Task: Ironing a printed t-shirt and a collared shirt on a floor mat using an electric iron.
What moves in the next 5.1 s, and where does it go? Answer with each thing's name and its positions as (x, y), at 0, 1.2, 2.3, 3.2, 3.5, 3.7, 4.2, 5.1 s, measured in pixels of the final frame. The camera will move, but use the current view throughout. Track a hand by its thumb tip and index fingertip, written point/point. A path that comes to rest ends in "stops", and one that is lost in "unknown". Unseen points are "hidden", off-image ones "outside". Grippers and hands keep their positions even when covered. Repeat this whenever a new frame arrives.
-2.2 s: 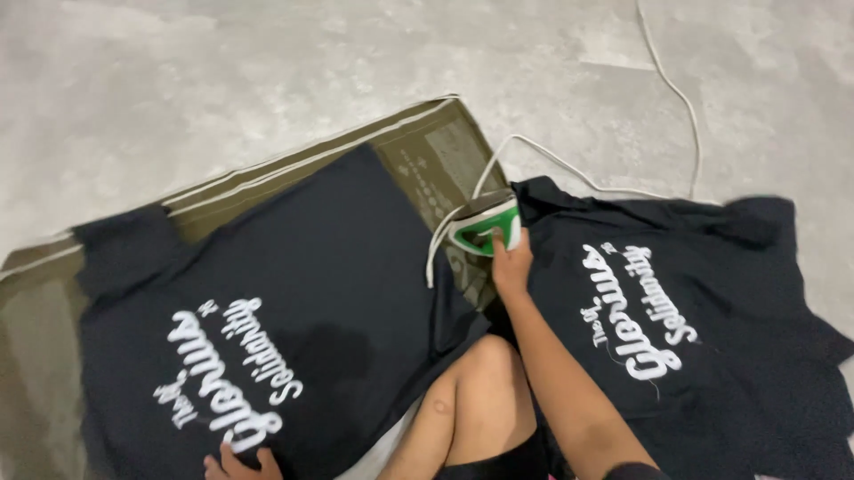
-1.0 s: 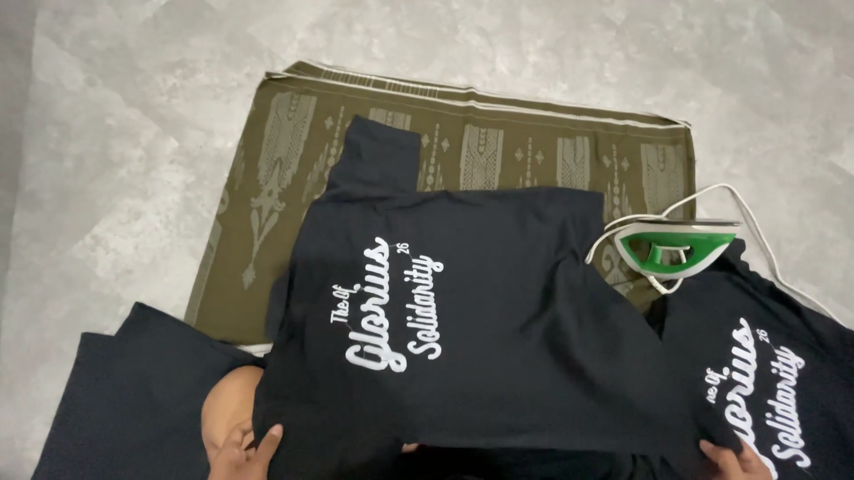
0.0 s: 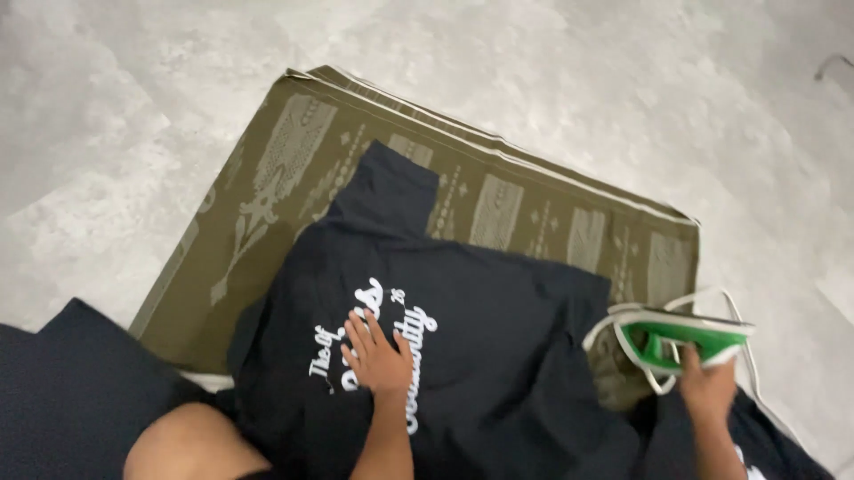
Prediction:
green and white electric iron: (681, 339) (320, 165) (324, 156) (381, 135) (307, 166) (331, 173) (318, 160) (308, 154)
left hand: (397, 336)/(365, 313) (399, 354)/(363, 327) stops
right hand: (690, 352)/(712, 342) (382, 203)/(377, 183) (373, 188)/(359, 169) (424, 147)/(423, 128) (365, 229)/(353, 211) (370, 201)/(367, 181) (372, 207)/(362, 188) (381, 211)/(381, 187)

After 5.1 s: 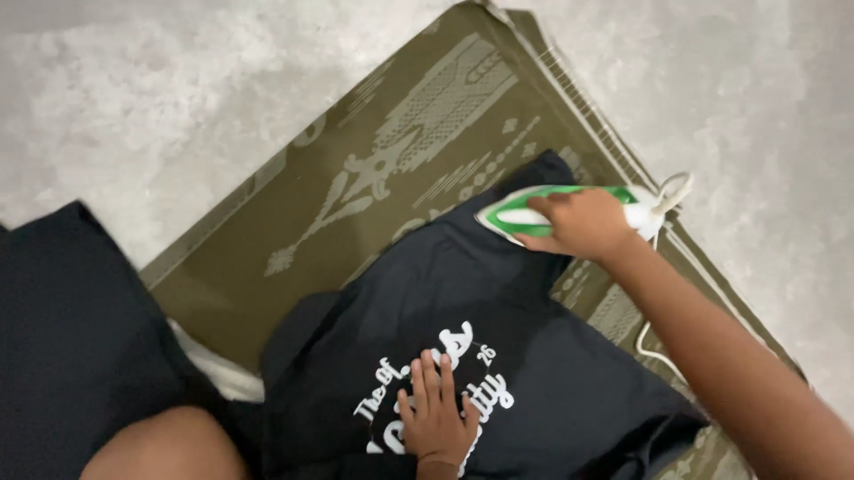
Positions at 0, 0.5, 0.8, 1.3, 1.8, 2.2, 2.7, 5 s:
green and white electric iron: (567, 217) (565, 209) (567, 211) (572, 215) (734, 285) outside outside outside
black collared button-up shirt: (467, 340) (467, 340) (467, 340) (467, 340) (467, 340) (467, 340) (467, 340) outside
left hand: (465, 399)/(442, 357) (467, 400)/(443, 358) (466, 399)/(442, 358) (468, 396)/(448, 355) (463, 395)/(441, 355) (454, 388)/(442, 351) (473, 380)/(466, 344) unknown
right hand: (525, 238)/(537, 205) (512, 215)/(549, 197) (514, 220)/(549, 202) (526, 244)/(547, 215) (756, 307)/(777, 291) outside outside outside

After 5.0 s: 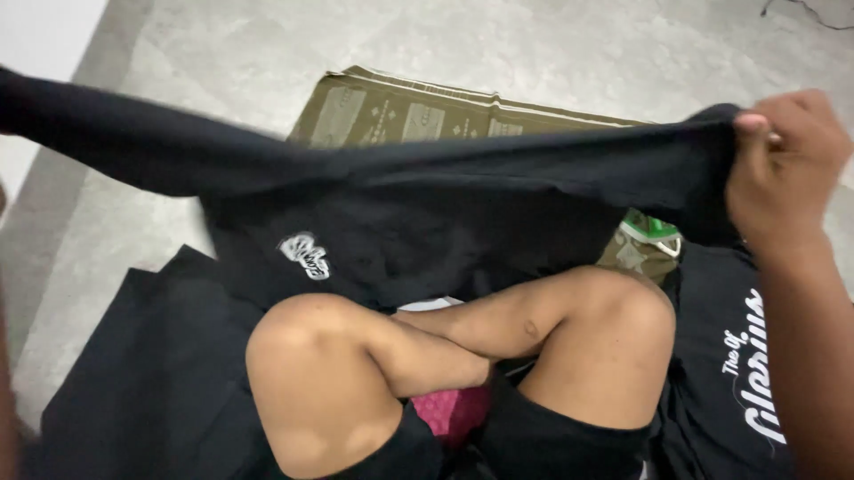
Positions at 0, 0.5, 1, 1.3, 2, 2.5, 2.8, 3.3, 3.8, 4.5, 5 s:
black collared button-up shirt: (427, 207) (450, 297) (469, 375) (496, 317) (483, 306) (509, 216) (519, 252) (491, 114) (465, 128) (486, 165) (478, 156)

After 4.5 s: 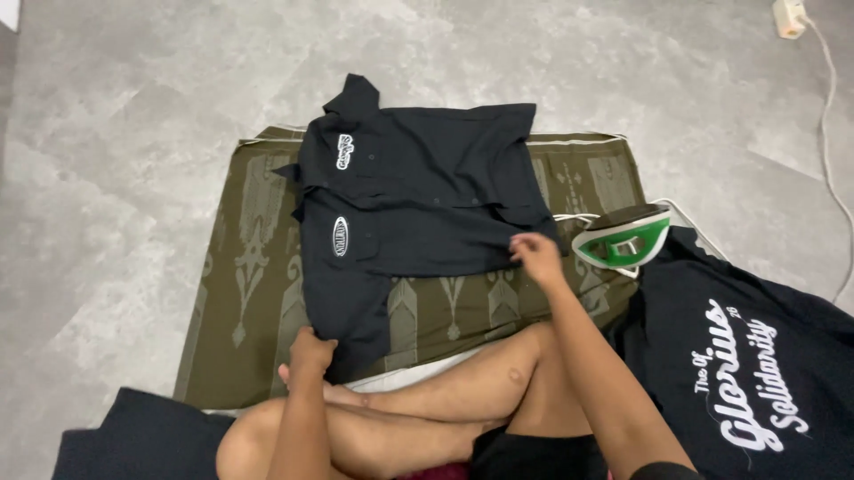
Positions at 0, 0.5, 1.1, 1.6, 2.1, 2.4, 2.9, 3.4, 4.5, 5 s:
black collared button-up shirt: (414, 200) (399, 197) (391, 204) (369, 203) (377, 207) (377, 207) (408, 200) (411, 208) (399, 201) (395, 193)
left hand: (330, 339)/(310, 332) (328, 355)/(304, 335) (362, 350)/(334, 313) (291, 375)/(287, 362) (363, 340)/(328, 312) (351, 321)/(330, 313) (324, 337)/(292, 341) (323, 346)/(305, 346) (344, 339)/(326, 314) (345, 323)/(331, 321)
right hand: (515, 244)/(516, 238) (504, 210)/(526, 177) (262, 228)/(262, 224) (259, 223)/(267, 207) (252, 227)/(262, 196) (411, 235)/(414, 208) (545, 246)/(555, 252) (553, 265)/(578, 272) (534, 248)/(547, 241) (512, 197)/(521, 197)

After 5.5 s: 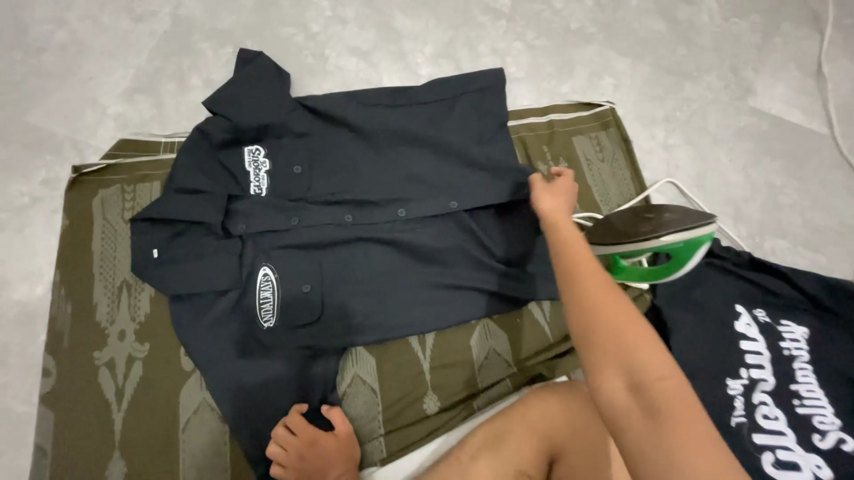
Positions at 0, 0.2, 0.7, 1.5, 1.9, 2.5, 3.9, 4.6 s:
black collared button-up shirt: (367, 216) (384, 232) (384, 232) (384, 232) (384, 232) (379, 238) (382, 242) (366, 259)
left hand: (323, 411)/(304, 412) (326, 415)/(305, 416) (375, 440)/(345, 412) outside outside (278, 456)/(268, 457) (277, 460)/(268, 464) (289, 460)/(280, 469)
right hand: (535, 181)/(547, 175) (486, 264)/(504, 235) (454, 402)/(466, 386) outside/(604, 472) (595, 391)/(598, 391) (564, 310)/(570, 285) (574, 304)/(587, 296) (485, 332)/(493, 310)

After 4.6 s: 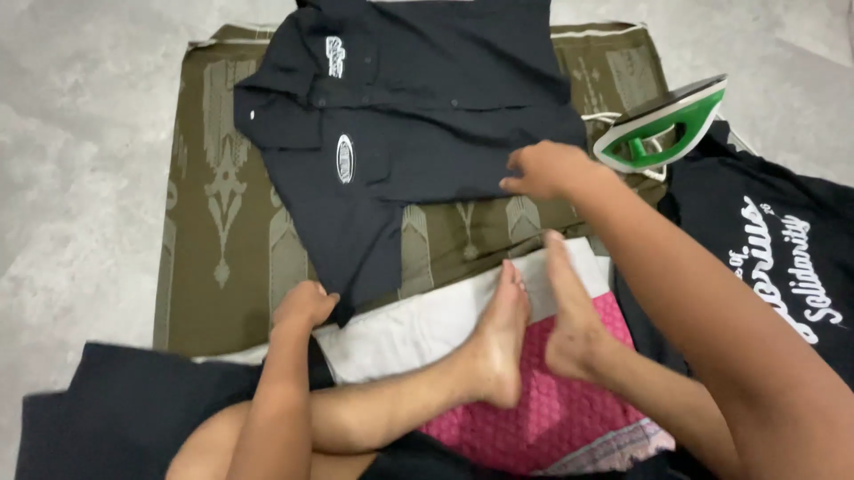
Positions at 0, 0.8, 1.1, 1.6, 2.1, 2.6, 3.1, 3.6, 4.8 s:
black collared button-up shirt: (414, 107) (414, 110) (415, 80) (411, 126) (413, 82) (414, 70) (413, 88) stops
left hand: (331, 293)/(323, 303) (314, 60)/(300, 57) (309, 48)/(296, 49) (303, 74)/(287, 83) (287, 24)/(263, 18) (260, 248)/(221, 242) unknown
right hand: (510, 181)/(518, 170) (615, 60)/(619, 50) (533, 64)/(542, 65) (508, 62)/(527, 72) (544, 15)/outside (516, 82)/(523, 86) (526, 87)/(528, 90) (529, 54)/(529, 59) (525, 26)/(528, 21)

